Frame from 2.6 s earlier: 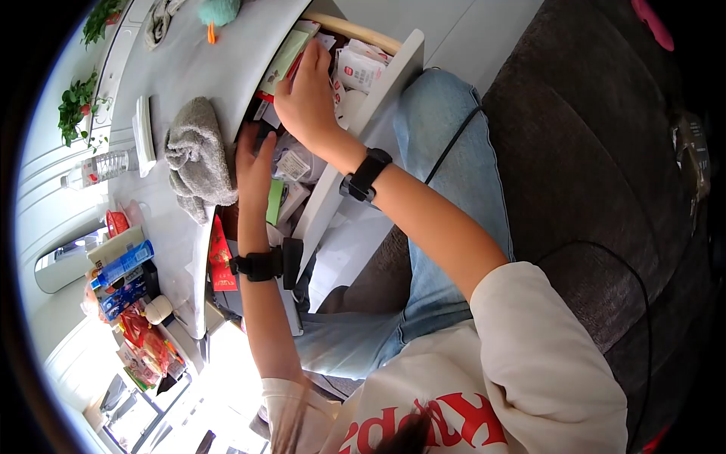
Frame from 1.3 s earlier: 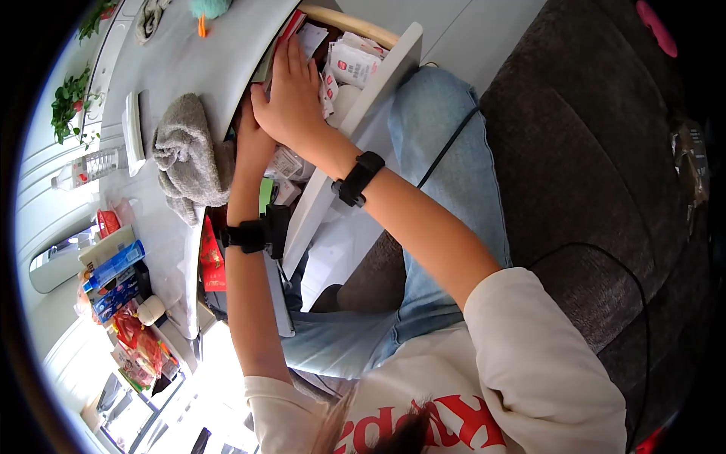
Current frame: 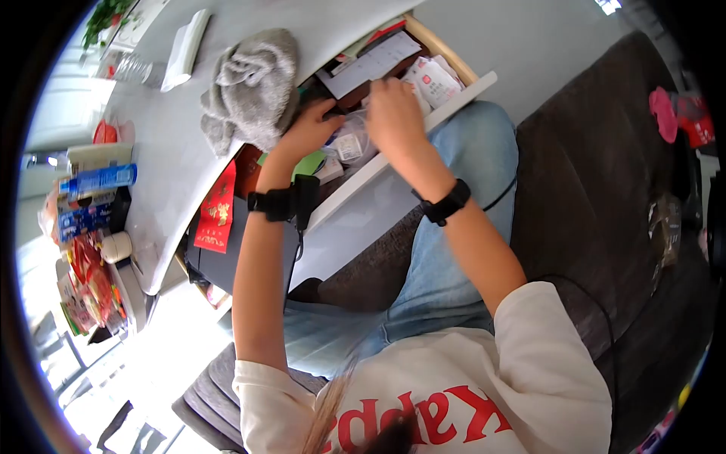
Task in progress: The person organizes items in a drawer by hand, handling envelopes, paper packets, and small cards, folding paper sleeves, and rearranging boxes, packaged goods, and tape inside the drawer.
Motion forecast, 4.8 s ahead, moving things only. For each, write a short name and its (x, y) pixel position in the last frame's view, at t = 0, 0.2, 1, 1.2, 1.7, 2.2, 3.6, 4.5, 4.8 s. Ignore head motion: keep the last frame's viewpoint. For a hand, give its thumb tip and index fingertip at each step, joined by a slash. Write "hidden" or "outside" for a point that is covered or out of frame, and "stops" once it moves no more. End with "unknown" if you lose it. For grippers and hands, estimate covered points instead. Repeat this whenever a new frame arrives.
small bottle with blue cap: hidden hidden (316, 126) (316, 126) (316, 130) (316, 134) (298, 163) stops
clear plastic bag with blue item: (352, 142) (352, 142) (346, 152) (341, 156) (312, 190) hidden (342, 149) stops
left hand: (343, 119)/(336, 103) (337, 113)/(338, 104) (332, 163)/(329, 141) (331, 179)/(325, 152) (303, 137)/(312, 107) (301, 150)/(305, 122) (298, 182)/(299, 150) (288, 153)/(284, 141) (298, 158)/(282, 124)
right hand: (372, 104)/(376, 92) (391, 97)/(384, 85) (366, 118)/(362, 107) (348, 125)/(342, 114) (319, 164)/(319, 154) (326, 172)/(319, 151) (326, 115)/(303, 111) (327, 134)/(330, 115) (304, 122)/(294, 116)

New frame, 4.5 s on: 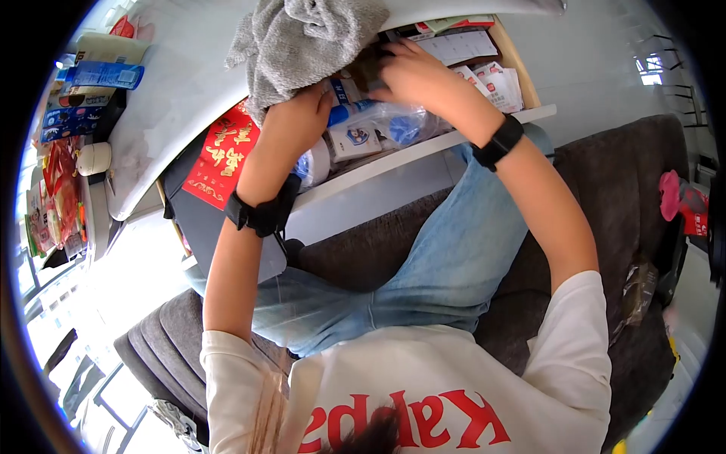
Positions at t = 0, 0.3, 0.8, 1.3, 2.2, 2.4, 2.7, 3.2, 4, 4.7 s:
orange card with QR code: hidden hidden hidden hidden hidden hidden hidden hidden (404, 51) (388, 102)
small bottle with blue cap: (343, 112) (343, 112) (343, 112) (352, 115) (354, 94) (355, 93) (357, 102) (353, 100) (350, 99) (347, 108)
left hand: (332, 99)/(330, 85) (336, 109)/(331, 67) (323, 117)/(318, 75) (330, 122)/(311, 106) (331, 123)/(304, 114) (332, 122)/(307, 112) (336, 110)/(342, 90) (335, 109)/(341, 94) (340, 117)/(334, 111) (329, 116)/(327, 90)
right hand: (377, 95)/(385, 77) (353, 74)/(342, 64) (350, 68)/(343, 56) (365, 75)/(364, 72) (337, 84)/(333, 80) (335, 87)/(336, 78) (340, 88)/(347, 86) (341, 81)/(350, 78) (419, 41)/(424, 45) (398, 96)/(395, 98)

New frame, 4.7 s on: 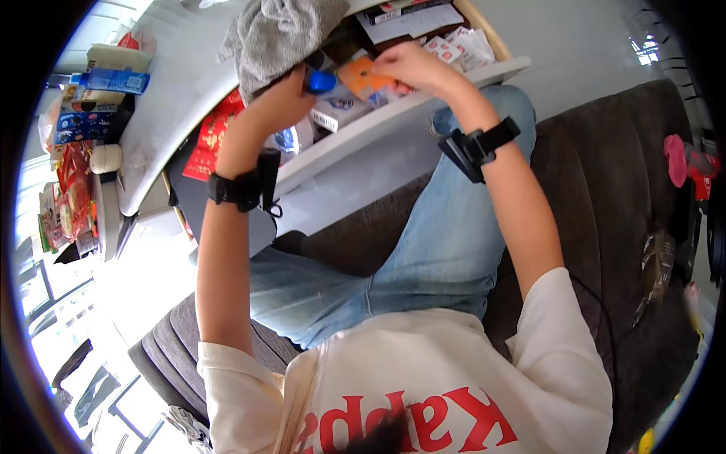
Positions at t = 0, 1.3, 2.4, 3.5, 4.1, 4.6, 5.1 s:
orange card with QR code: (363, 77) (354, 89) (355, 84) (355, 106) (351, 102) (353, 95) (373, 68)
left hand: (311, 95)/(309, 75) (302, 97)/(305, 81) (304, 89)/(311, 60) (307, 102)/(309, 85) (305, 100)/(305, 86) (306, 87)/(302, 71) (299, 117)/(296, 95)
right hand: (370, 69)/(370, 73) (370, 74)/(376, 73) (366, 68)/(371, 68) (376, 87)/(380, 76) (374, 86)/(378, 73) (370, 81)/(373, 73) (366, 47)/(363, 42)

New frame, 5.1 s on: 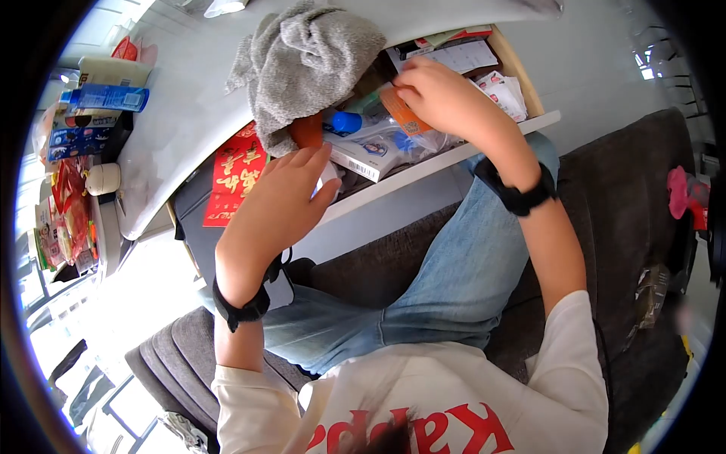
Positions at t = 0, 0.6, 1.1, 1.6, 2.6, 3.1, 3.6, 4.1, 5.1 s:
orange card with QR code: (403, 110) (381, 124) stops
green paper sleeve: hidden hidden hidden hidden hidden (414, 85) (442, 108) (322, 174) (308, 194)
left hand: (331, 179)/(324, 147) (327, 211)/(329, 166) (336, 214)/(339, 172) (333, 214)/(335, 176) (306, 241)/(306, 203) (296, 230)/(295, 191) (368, 191)/(354, 147) (304, 203)/(286, 157) (293, 214)/(281, 167)
right hand: (401, 92)/(397, 82) (364, 83)/(350, 61) (341, 72)/(334, 50) (325, 78)/(324, 58) (377, 91)/(365, 83) (447, 63)/(449, 53) (488, 98)/(488, 82) (363, 203)/(346, 147) (346, 199)/(339, 189)

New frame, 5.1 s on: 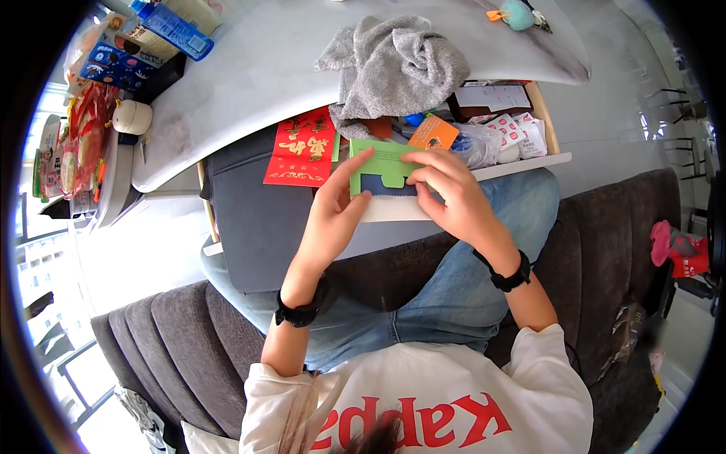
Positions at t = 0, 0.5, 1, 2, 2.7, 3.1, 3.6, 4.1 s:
green paper sleeve: (387, 178) (397, 172) (402, 187) (400, 215) (411, 227) (410, 231) (407, 220) (426, 220)
left hand: (368, 192)/(365, 149) (377, 194)/(376, 155) (397, 229)/(393, 170) (391, 217)/(384, 214) (398, 235)/(392, 227) (403, 243)/(398, 188) (385, 220)/(388, 204) (409, 236)/(418, 220)
right hand: (418, 190)/(417, 180) (420, 203)/(422, 188) (414, 200)/(399, 150) (410, 231)/(395, 179) (417, 243)/(390, 200) (420, 249)/(394, 215) (414, 221)/(404, 190) (439, 215)/(432, 180)

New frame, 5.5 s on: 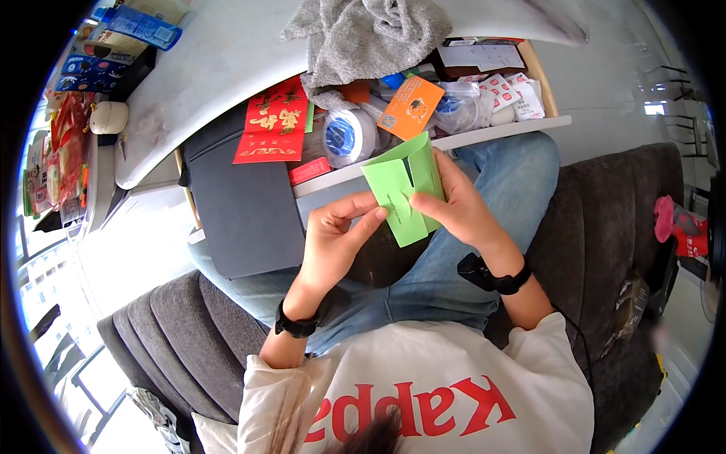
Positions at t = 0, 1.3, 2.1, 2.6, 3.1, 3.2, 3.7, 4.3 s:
green paper sleeve: (405, 190) (421, 160) (414, 169) (388, 201) (422, 193) (421, 188) (415, 190) (500, 53)
green paper sleeve: (310, 117) (310, 117) (307, 104) (320, 201) (370, 188) (377, 184) (387, 188) (497, 59)
red envelope with gold characters: (273, 123) (273, 123) (288, 94) (262, 117) stops
left hand: (381, 214)/(388, 196) (317, 164)/(319, 136) (302, 122)/(298, 116) (282, 214)/(283, 214) (345, 227)/(349, 220) (366, 231)/(368, 225) (406, 234)/(413, 233) (441, 187)/(443, 184)
right hand: (414, 190)/(404, 154) (421, 163)/(419, 140) (416, 173)/(412, 155) (406, 203)/(395, 177) (442, 196)/(432, 181) (438, 194)/(430, 178) (430, 200)/(439, 162) (532, 65)/(523, 51)

